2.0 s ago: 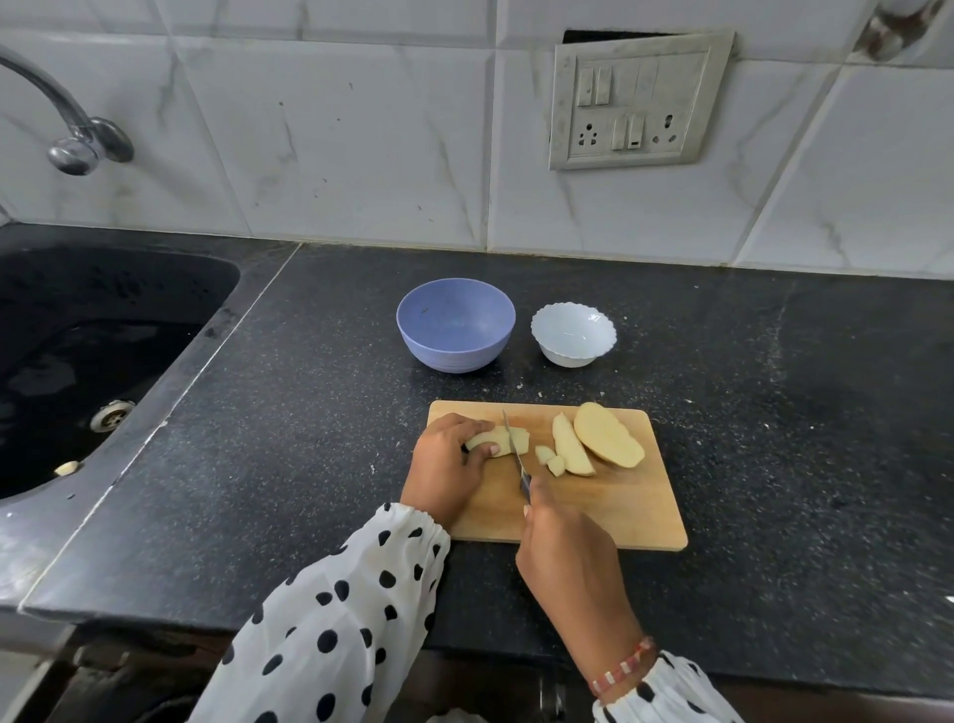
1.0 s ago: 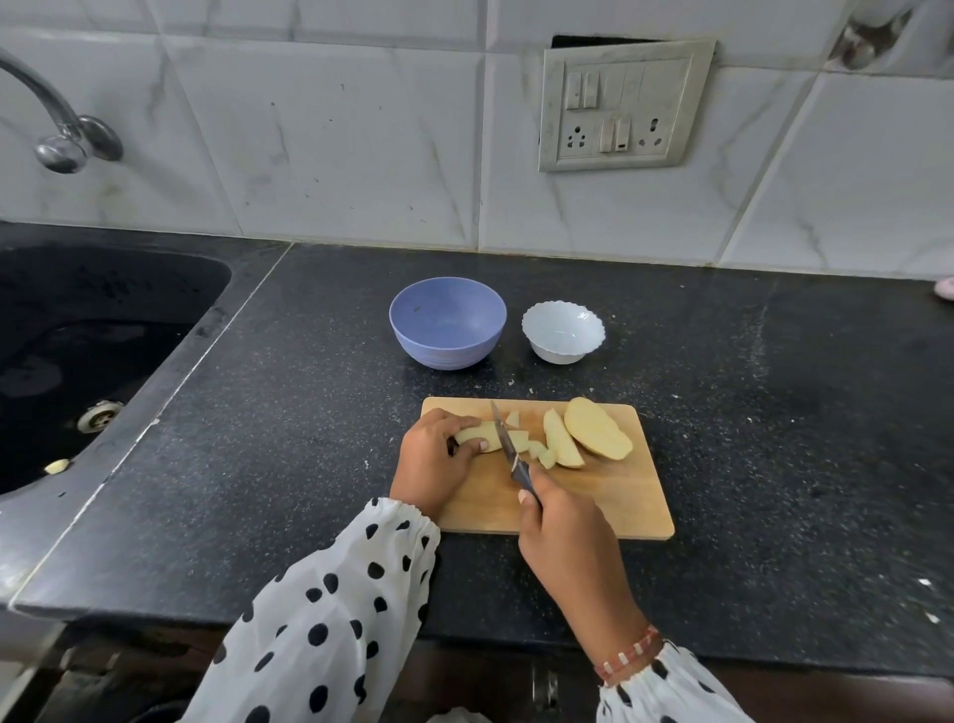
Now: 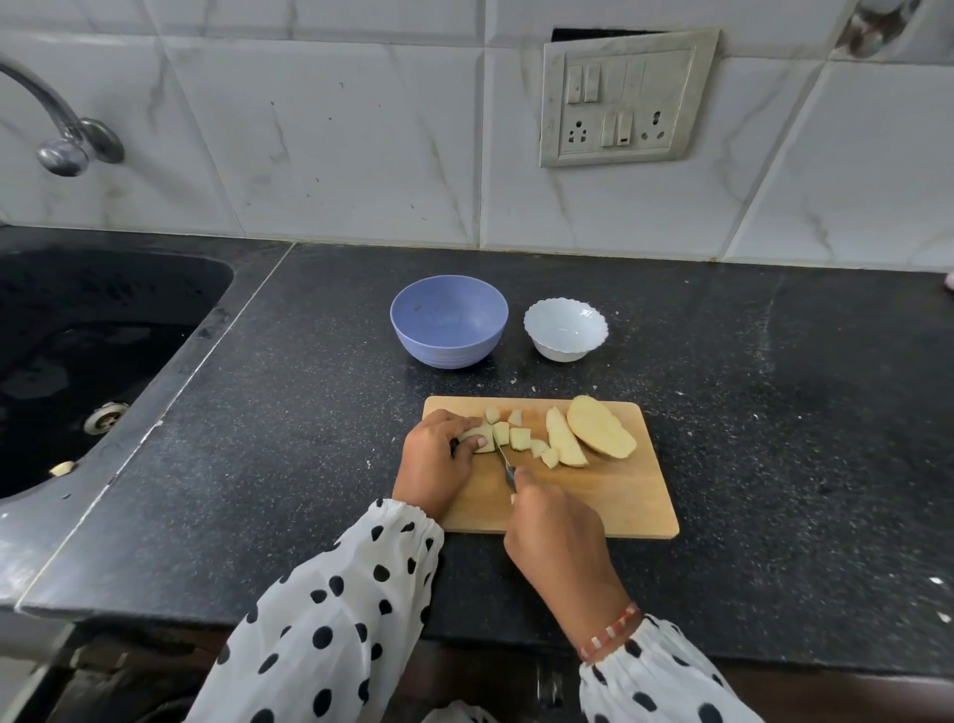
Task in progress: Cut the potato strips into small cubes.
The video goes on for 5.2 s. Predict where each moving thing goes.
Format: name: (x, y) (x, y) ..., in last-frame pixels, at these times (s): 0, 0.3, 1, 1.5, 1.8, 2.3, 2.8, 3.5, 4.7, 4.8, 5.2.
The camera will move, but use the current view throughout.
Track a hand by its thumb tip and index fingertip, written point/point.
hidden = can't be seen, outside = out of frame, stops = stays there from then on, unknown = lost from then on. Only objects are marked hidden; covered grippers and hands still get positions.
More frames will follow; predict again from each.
small knife with dark handle: (505, 464) (528, 468) (496, 460) (500, 467) (500, 468) (523, 483) (521, 476) (501, 475) stops
potato strip: (480, 438) (476, 436) (480, 437) (482, 442) (482, 442) (481, 445) (482, 445) (480, 447) (475, 458) stops
left hand: (478, 436)/(477, 417) (479, 438)/(473, 408) (467, 435)/(467, 423) (466, 438)/(469, 429) (465, 446)/(471, 434) (465, 445)/(472, 431) (472, 447)/(473, 419) (483, 453)/(475, 430) (467, 460)/(464, 455) (461, 461)/(459, 456) (466, 449)/(463, 444)
right hand: (511, 488)/(514, 439) (536, 482)/(540, 444) (499, 486)/(508, 436) (507, 488)/(508, 439) (505, 486)/(505, 444) (537, 494)/(539, 464) (532, 484)/(533, 450) (504, 490)/(512, 446) (515, 486)/(521, 444) (515, 486)/(520, 442) (508, 490)/(516, 447)

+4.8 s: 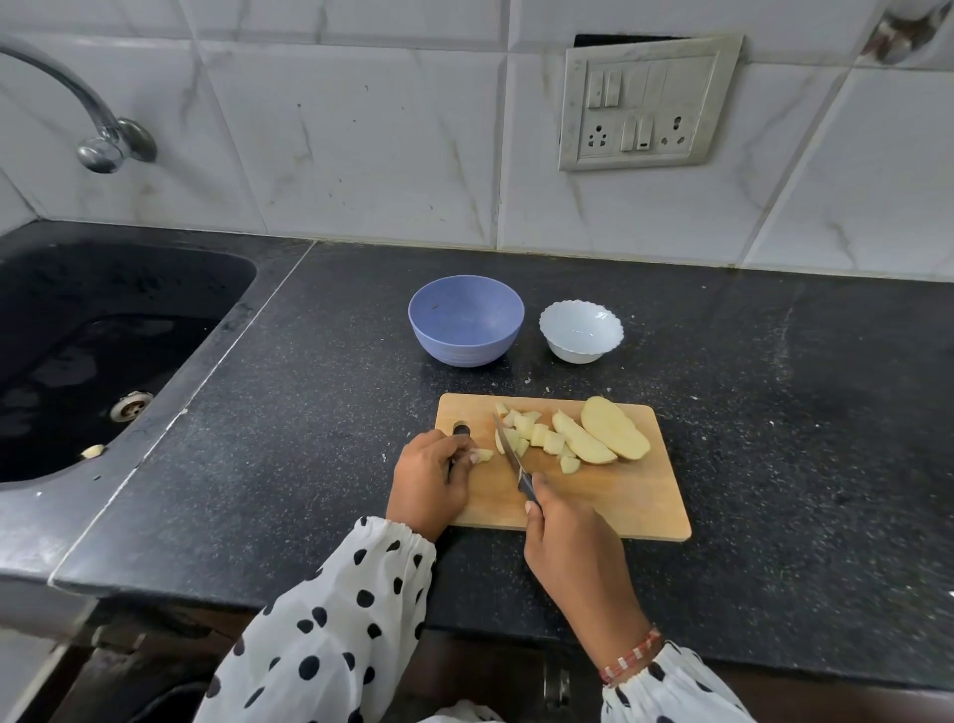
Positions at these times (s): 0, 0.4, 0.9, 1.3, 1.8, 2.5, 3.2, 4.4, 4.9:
small knife with dark handle: (520, 473) (516, 472) (510, 485) (500, 485) (514, 496) (503, 499) (516, 489) (548, 463) (557, 457)
potato strip: (480, 455) (484, 452) (481, 454) (484, 458) (481, 457) (478, 461) (482, 461) (490, 464) (501, 447)
left hand: (474, 458)/(472, 453) (480, 446)/(476, 441) (469, 462)/(473, 439) (472, 472)/(473, 457) (473, 469)/(473, 458) (472, 470)/(470, 461) (479, 468)/(472, 448) (491, 458)/(487, 452) (495, 443)/(512, 422)
right hand: (527, 483)/(534, 440) (521, 486)/(529, 445) (518, 495)/(522, 453) (508, 507)/(516, 458) (521, 517)/(525, 462) (507, 512)/(512, 461) (525, 498)/(529, 456) (556, 477)/(560, 442) (566, 471)/(569, 436)

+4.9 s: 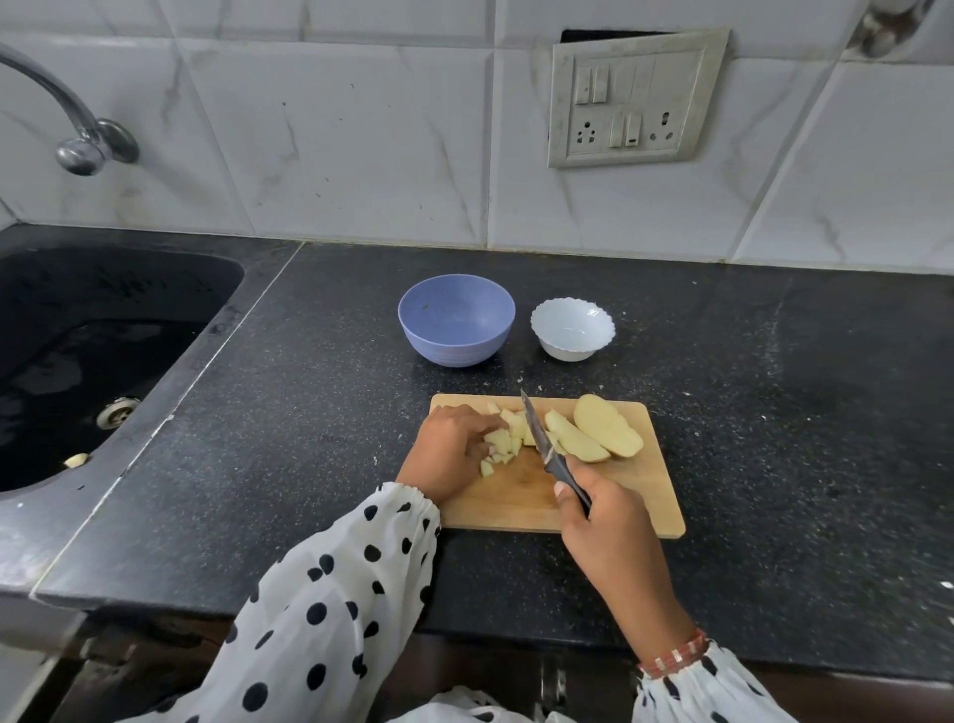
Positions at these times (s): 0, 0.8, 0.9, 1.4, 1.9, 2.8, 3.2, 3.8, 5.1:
small knife with dark handle: (550, 456) (512, 489) (503, 504) (508, 504) (508, 499) (493, 494) (516, 500) (500, 509) (551, 500)
potato strip: (493, 447) (469, 460) (463, 461) (473, 467) (472, 474) (477, 467) (477, 468) (478, 467) (512, 477)
left hand: (488, 443)/(504, 422) (462, 457)/(465, 446) (451, 454)/(458, 444) (469, 472)/(467, 465) (464, 491)/(464, 467) (470, 485)/(465, 470) (469, 473)/(469, 446) (473, 477)/(470, 455) (500, 481)/(499, 468)
right hand: (559, 470)/(561, 435) (526, 501)/(532, 462) (517, 512)/(522, 470) (518, 514)/(521, 471) (518, 510)/(522, 463) (499, 511)/(504, 462) (525, 508)/(526, 460) (509, 519)/(514, 469) (572, 523)/(533, 519)

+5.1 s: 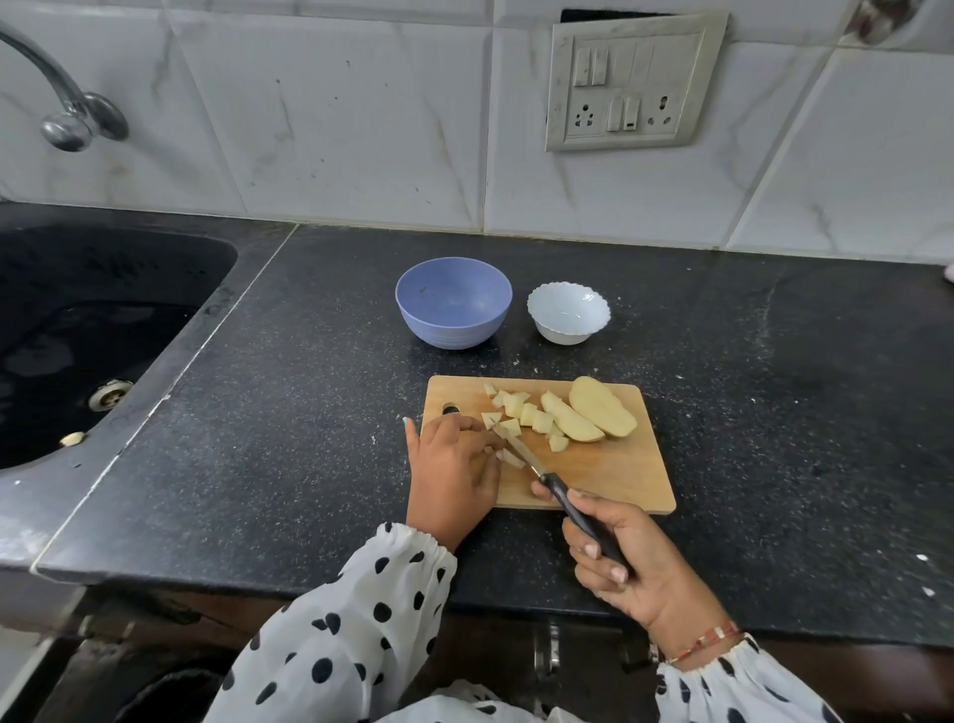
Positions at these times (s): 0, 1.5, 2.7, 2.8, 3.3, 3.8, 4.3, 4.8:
small knife with dark handle: (547, 477) (546, 503) (582, 433) (580, 431) (577, 432) (519, 468) (534, 466) (512, 461)
left hand: (497, 460)/(496, 448) (507, 467)/(504, 458) (526, 418)/(553, 397) (531, 419)/(552, 394) (510, 403)/(518, 376) (460, 432)/(462, 404) (467, 446)/(467, 414) (485, 446)/(476, 416)
right hand: (567, 498)/(529, 495) (555, 538)/(552, 489) (595, 449)/(602, 416) (593, 447)/(600, 415) (587, 446)/(593, 416) (528, 478)/(531, 437) (542, 475)/(546, 437) (519, 472)/(523, 435)

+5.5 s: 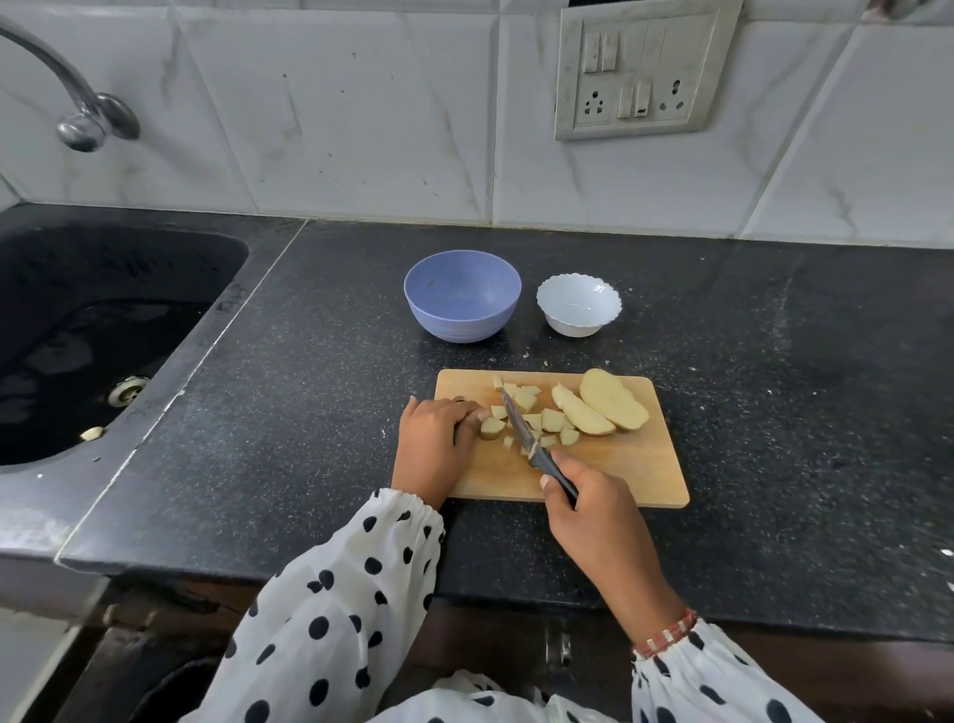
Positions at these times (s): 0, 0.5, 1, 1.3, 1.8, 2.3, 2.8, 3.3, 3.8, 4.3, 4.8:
small knife with dark handle: (534, 450) (522, 455) (514, 455) (508, 459) (510, 469) (526, 466) (513, 465) (507, 459) (504, 460) (521, 456) (561, 440)
left hand: (484, 410)/(481, 418) (484, 436)/(481, 414) (488, 438)/(480, 426) (489, 436)/(480, 430) (495, 430)/(482, 428) (480, 430)/(488, 415) (485, 428)/(480, 418) (478, 426)/(476, 413) (478, 422)/(480, 412) (490, 438)/(488, 424) (515, 426)/(493, 418)
right hand: (544, 464)/(546, 431) (532, 465)/(535, 429) (523, 462)/(527, 423) (513, 477)/(520, 430) (516, 477)/(522, 435) (536, 475)/(539, 441) (523, 475)/(523, 440) (517, 467)/(519, 430) (511, 465)/(509, 431) (531, 466)/(528, 439) (572, 453)/(556, 432)

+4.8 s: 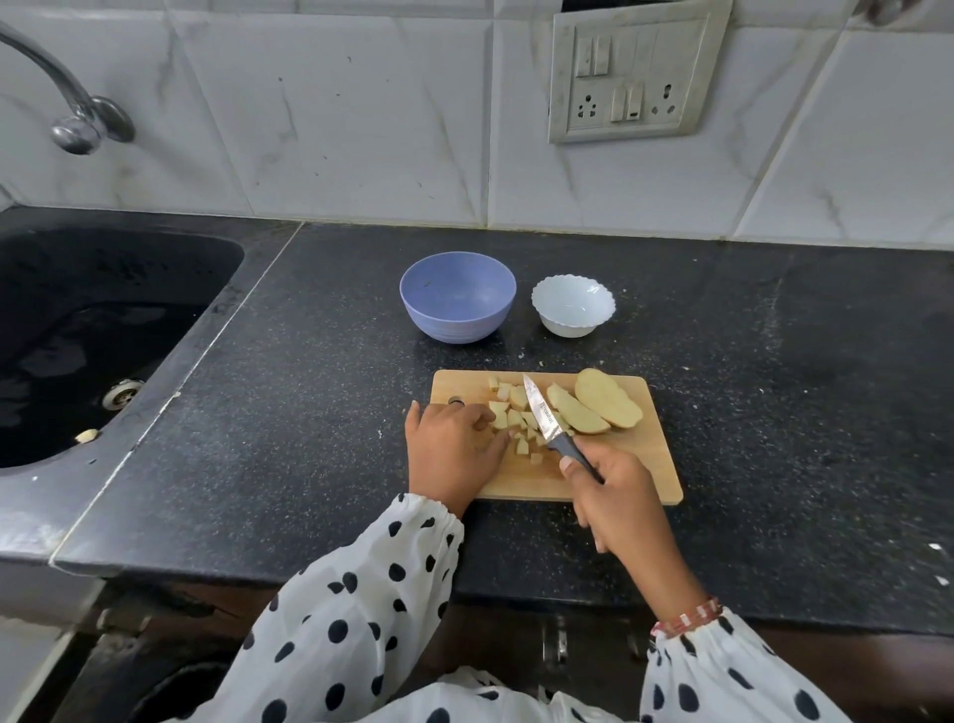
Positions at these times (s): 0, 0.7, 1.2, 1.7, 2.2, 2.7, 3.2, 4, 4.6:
small knife with dark handle: (556, 438) (532, 455) (501, 463) (496, 467) (556, 449) (572, 441) (589, 420) (526, 440) (494, 454)
left hand: (510, 425)/(489, 417) (477, 439)/(476, 409) (473, 436)/(468, 420) (475, 436)/(470, 422) (508, 442)/(503, 427) (500, 399)/(510, 387) (518, 390)/(548, 372) (462, 434)/(470, 412) (472, 444)/(462, 418)
right hand: (567, 451)/(551, 430) (542, 465)/(540, 436) (509, 472)/(511, 436) (505, 482)/(504, 437) (568, 461)/(553, 449) (586, 452)/(573, 435) (600, 433)/(587, 416) (539, 449)/(525, 429) (504, 462)/(508, 422)

